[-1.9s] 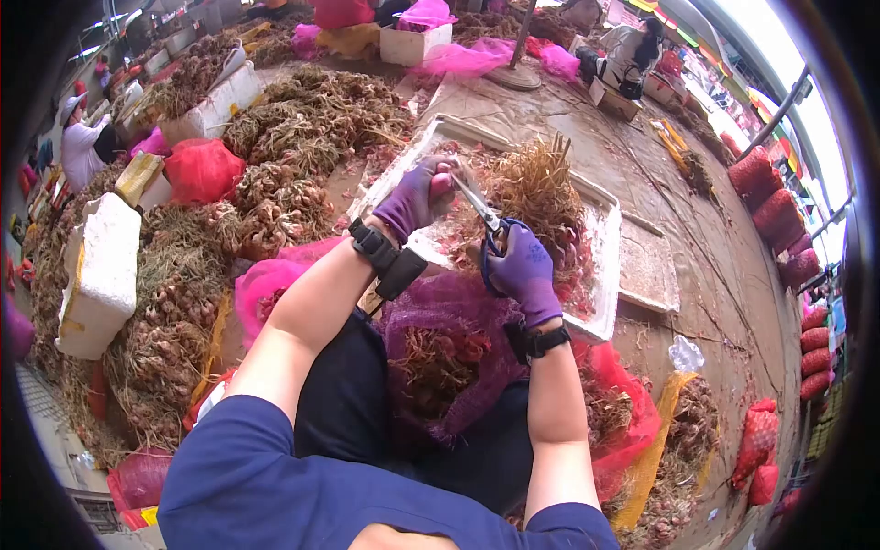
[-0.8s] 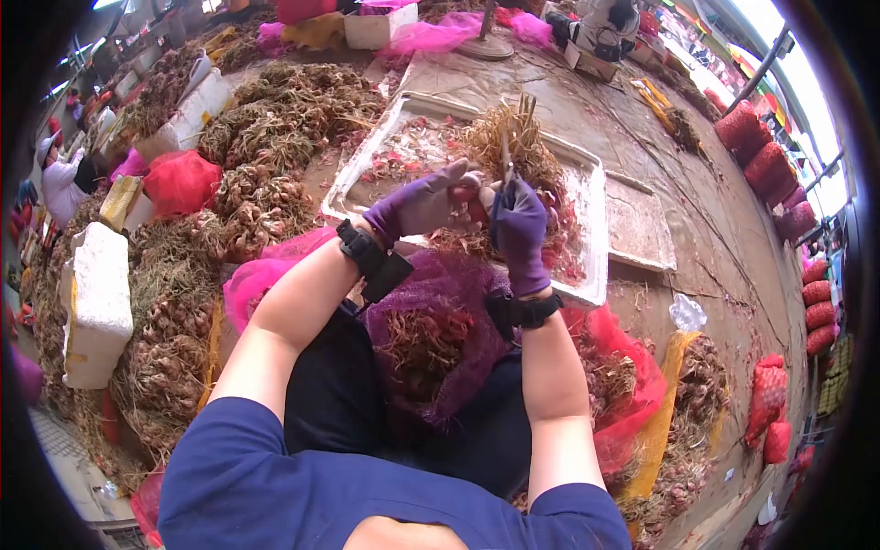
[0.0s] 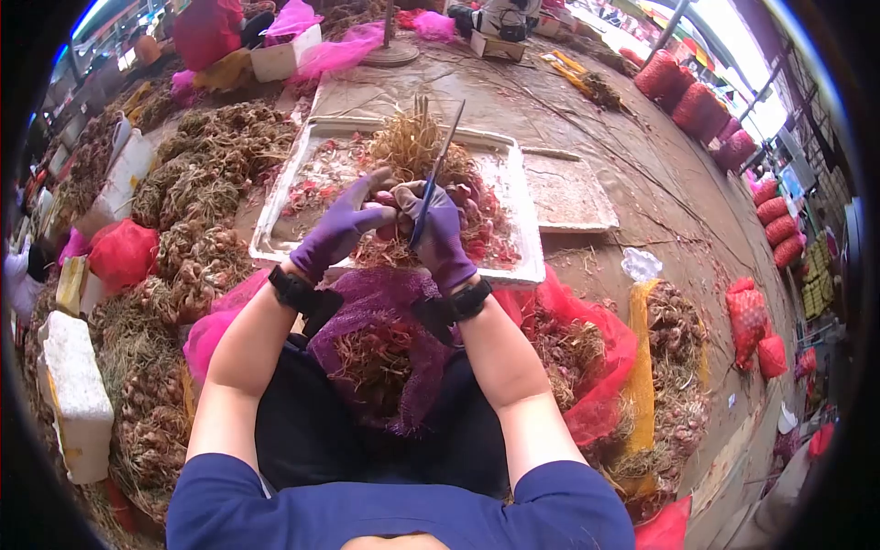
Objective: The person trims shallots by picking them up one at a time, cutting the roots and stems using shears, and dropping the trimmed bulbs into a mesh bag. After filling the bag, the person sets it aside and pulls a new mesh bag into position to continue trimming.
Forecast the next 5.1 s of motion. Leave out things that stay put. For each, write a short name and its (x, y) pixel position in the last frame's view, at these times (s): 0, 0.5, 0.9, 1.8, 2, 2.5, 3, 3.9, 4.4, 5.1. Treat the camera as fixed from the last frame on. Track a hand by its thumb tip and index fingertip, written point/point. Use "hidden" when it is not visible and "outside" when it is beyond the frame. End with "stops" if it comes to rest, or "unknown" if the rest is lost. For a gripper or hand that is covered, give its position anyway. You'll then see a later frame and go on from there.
blue-handled scissors: (432, 179) (401, 203) (375, 215) (368, 227) (379, 226) (383, 221) (421, 198) (414, 185) (429, 185) (413, 182)
small cluster of red shallots: (390, 201) (339, 191) (317, 173) (324, 183) (336, 179) (337, 192) (394, 207) (376, 205) (385, 200) (370, 202)
left hand: (391, 208)/(389, 173) (331, 165)/(337, 174) (302, 156)/(318, 155) (306, 165)/(322, 167) (324, 164)/(329, 169) (332, 169)/(340, 182) (376, 184)/(378, 189) (367, 182)/(380, 162) (374, 188)/(387, 188) (353, 173)/(367, 165)
right hand: (403, 189)/(400, 193) (385, 204)/(386, 211) (370, 228)/(388, 226) (363, 240)/(383, 244) (372, 232)/(390, 243) (375, 217)/(382, 249) (401, 205)/(397, 200) (394, 192)/(383, 199) (402, 188)/(395, 186) (389, 194)/(388, 191)

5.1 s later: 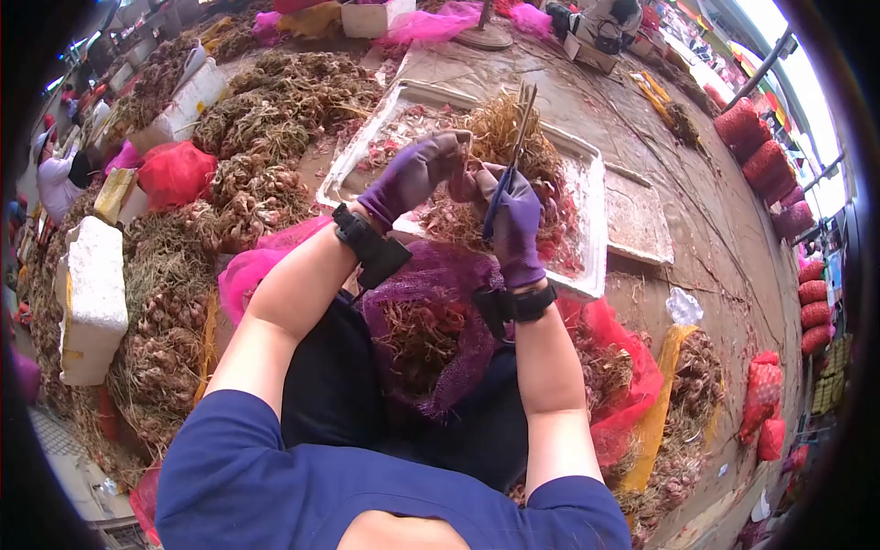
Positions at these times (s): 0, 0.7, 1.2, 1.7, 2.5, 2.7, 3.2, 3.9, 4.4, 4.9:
blue-handled scissors: (510, 168) (495, 167) (514, 173) (519, 176) (528, 162) (479, 175) (494, 168) (504, 172) (531, 153) (559, 166)
small cluster of red shallots: (462, 176) (465, 179) (467, 190) (468, 191) (452, 175) (457, 174) (472, 174) (480, 165) (457, 161) (484, 181)
left hand: (451, 142)/(466, 138) (468, 170)/(473, 174) (471, 172)/(484, 170) (467, 167)/(477, 150) (444, 150)/(452, 129) (450, 151)/(460, 133) (461, 159)/(463, 161) (472, 178)/(491, 166) (460, 145)/(470, 149) (483, 169)/(497, 169)
right hand: (484, 173)/(482, 170) (475, 180)/(490, 175) (489, 173)/(485, 171) (493, 176)/(489, 171) (508, 174)/(509, 174) (465, 178)/(464, 176) (480, 185)/(472, 194) (492, 206)/(485, 180) (488, 170)/(508, 154) (514, 174)/(522, 164)

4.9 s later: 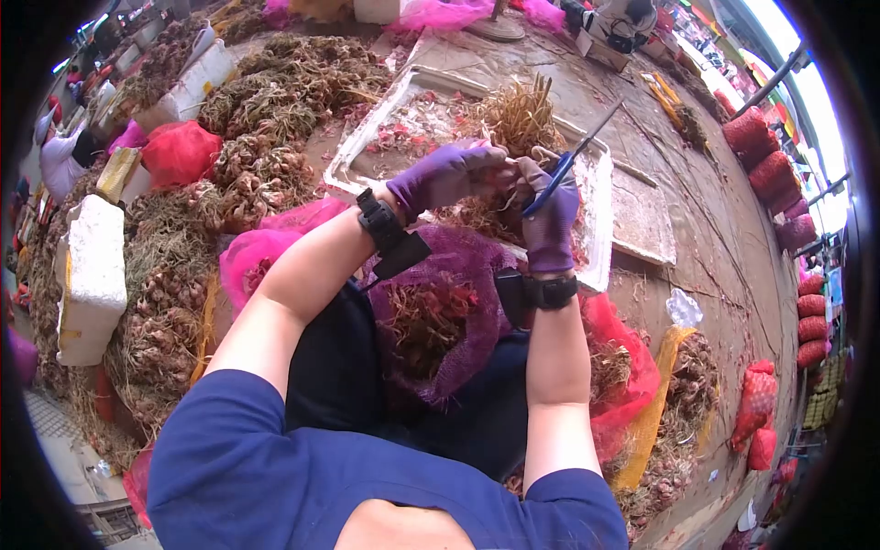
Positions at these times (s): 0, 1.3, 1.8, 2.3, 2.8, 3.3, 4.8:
blue-handled scissors: (571, 157) (555, 149) (564, 162) (563, 158) (569, 160) (559, 160) (496, 178)
small cluster of red shallots: (495, 168) (486, 155) (493, 163) (492, 159) (490, 158) (489, 155) (418, 101)
left hand: (495, 155)/(509, 156) (507, 162)/(503, 142) (521, 185)/(509, 149) (513, 178)/(504, 150) (501, 156)/(503, 144) (506, 158)/(501, 138) (424, 102)/(430, 85)
right hand: (526, 162)/(534, 152) (516, 163)/(530, 152) (527, 174)/(522, 166) (533, 154)/(524, 157) (531, 162)/(532, 156) (519, 162)/(521, 161) (484, 184)/(491, 203)

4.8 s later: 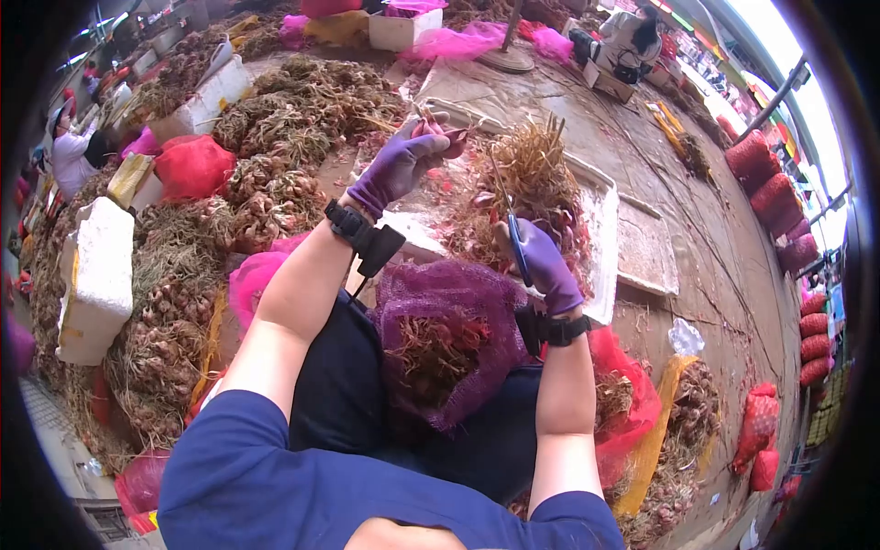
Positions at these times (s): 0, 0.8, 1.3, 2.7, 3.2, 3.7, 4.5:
blue-handled scissors: (510, 217) (536, 198) (549, 203) (567, 196) (566, 199) (569, 197) (519, 208)
small cluster of red shallots: (439, 139) (484, 189) (509, 190) (521, 199) (521, 203) (516, 205) (466, 152)
left hand: (445, 141)/(450, 123) (481, 202)/(496, 174) (495, 189)/(493, 184) (511, 200)/(517, 184) (515, 204)/(531, 187) (515, 188)/(520, 194) (466, 143)/(474, 150)
right hand: (499, 223)/(504, 241) (510, 202)/(506, 198) (519, 201)/(517, 201) (535, 202)/(527, 194) (534, 207)/(532, 203) (539, 202)/(536, 196) (502, 222)/(525, 230)

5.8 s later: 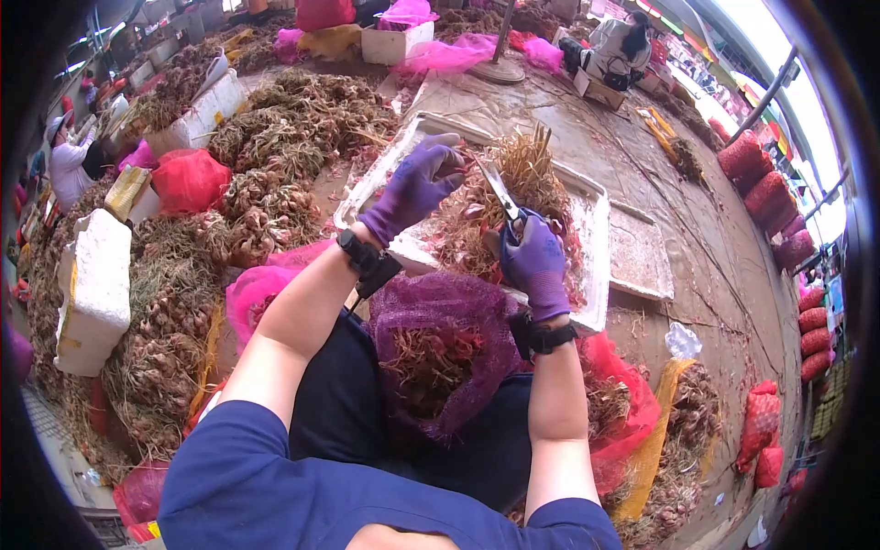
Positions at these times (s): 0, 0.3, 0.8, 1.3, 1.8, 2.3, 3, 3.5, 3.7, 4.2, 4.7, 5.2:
blue-handled scissors: (512, 212) (518, 214) (560, 208) (535, 210) (517, 208) (496, 217) (527, 210) (536, 207) (536, 210) (514, 218) (531, 208) (482, 224)
small cluster of red shallots: (452, 165) (453, 167) (516, 201) (503, 191) (497, 199) (486, 205) (485, 207) (493, 195) (492, 195) (481, 201) (469, 195) (441, 164)
left hand: (460, 178)/(463, 159) (463, 181)/(465, 162) (497, 214)/(501, 202) (489, 185)/(501, 193) (479, 184)/(474, 187) (486, 202)/(492, 201) (470, 177)/(477, 179) (474, 183)/(501, 186) (478, 178)/(496, 174) (484, 185)/(495, 192) (470, 177)/(482, 189) (433, 148)/(448, 149)
right hand: (500, 228)/(521, 227) (502, 226)/(523, 234) (530, 209)/(520, 215) (510, 218)/(511, 222) (495, 216)/(488, 223) (481, 233)/(484, 223) (503, 219)/(492, 218) (511, 202)/(501, 212) (512, 209)/(505, 216) (492, 223)/(493, 225) (516, 217)/(528, 216) (467, 245)/(490, 239)

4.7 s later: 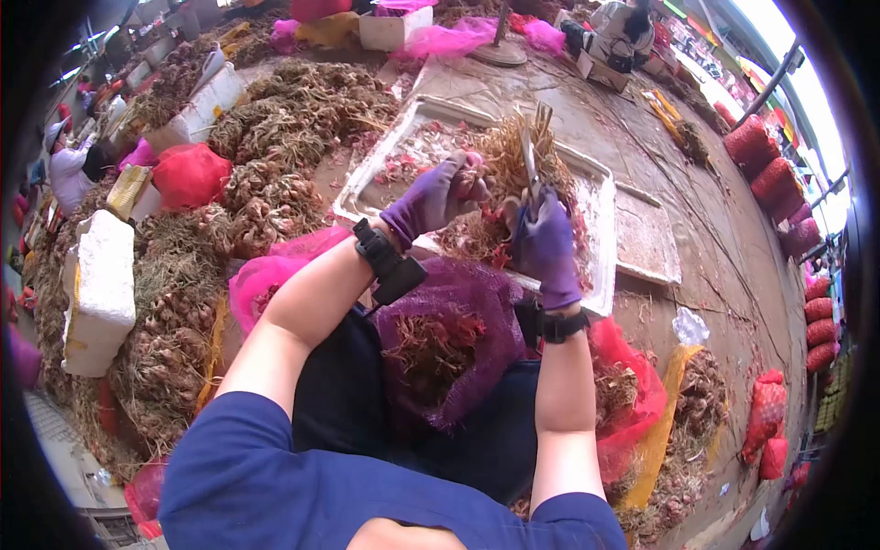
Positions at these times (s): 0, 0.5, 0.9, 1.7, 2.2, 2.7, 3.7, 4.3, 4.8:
blue-handled scissors: (533, 190) (483, 207) (482, 208) (481, 211) (480, 206) (488, 205) (531, 194) (536, 190) (589, 191)
small cluster of red shallots: (469, 177) (439, 147) (439, 149) (438, 149) (440, 150) (436, 153) (504, 193) (500, 188) (475, 149)
left hand: (470, 159)/(482, 171) (430, 130)/(445, 131) (431, 133)/(447, 134) (427, 129)/(443, 133) (428, 131)/(444, 135) (427, 127)/(451, 139) (487, 171)/(501, 164) (490, 182)/(515, 182) (465, 153)/(486, 147)
right hand: (517, 199)/(530, 198) (468, 229)/(492, 222) (467, 224)/(492, 234) (458, 229)/(478, 231) (468, 226)/(488, 231) (473, 226)/(499, 223) (507, 203)/(503, 203) (527, 203)/(518, 207) (555, 191)/(543, 196)

